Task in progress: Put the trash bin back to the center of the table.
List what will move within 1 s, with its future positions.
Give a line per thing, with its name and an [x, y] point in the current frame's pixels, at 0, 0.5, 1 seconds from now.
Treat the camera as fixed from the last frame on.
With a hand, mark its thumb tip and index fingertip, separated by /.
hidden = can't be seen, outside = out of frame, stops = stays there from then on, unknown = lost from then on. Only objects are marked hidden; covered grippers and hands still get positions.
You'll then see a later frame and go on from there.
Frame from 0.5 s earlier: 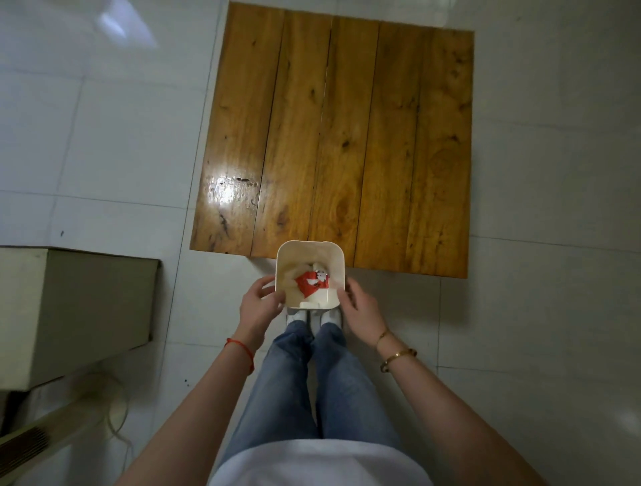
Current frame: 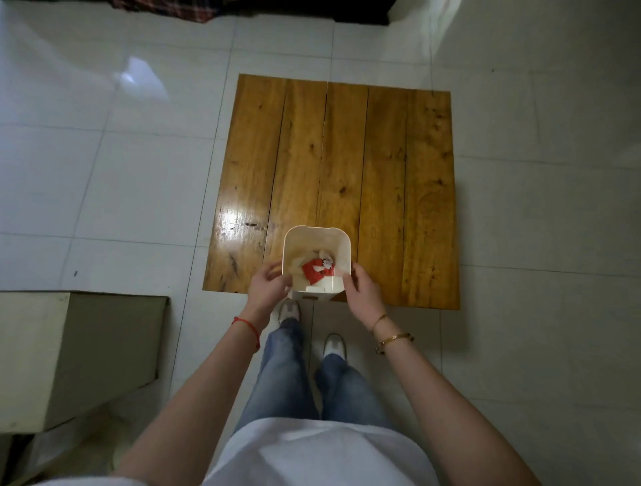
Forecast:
small cream square trash bin: [317, 262] [299, 185] [301, 159]
left hand: [292, 281]/[284, 263] [275, 198]/[271, 185] [276, 171]/[278, 160]
right hand: [343, 271]/[339, 270] [321, 193]/[326, 190] [322, 167]/[325, 166]

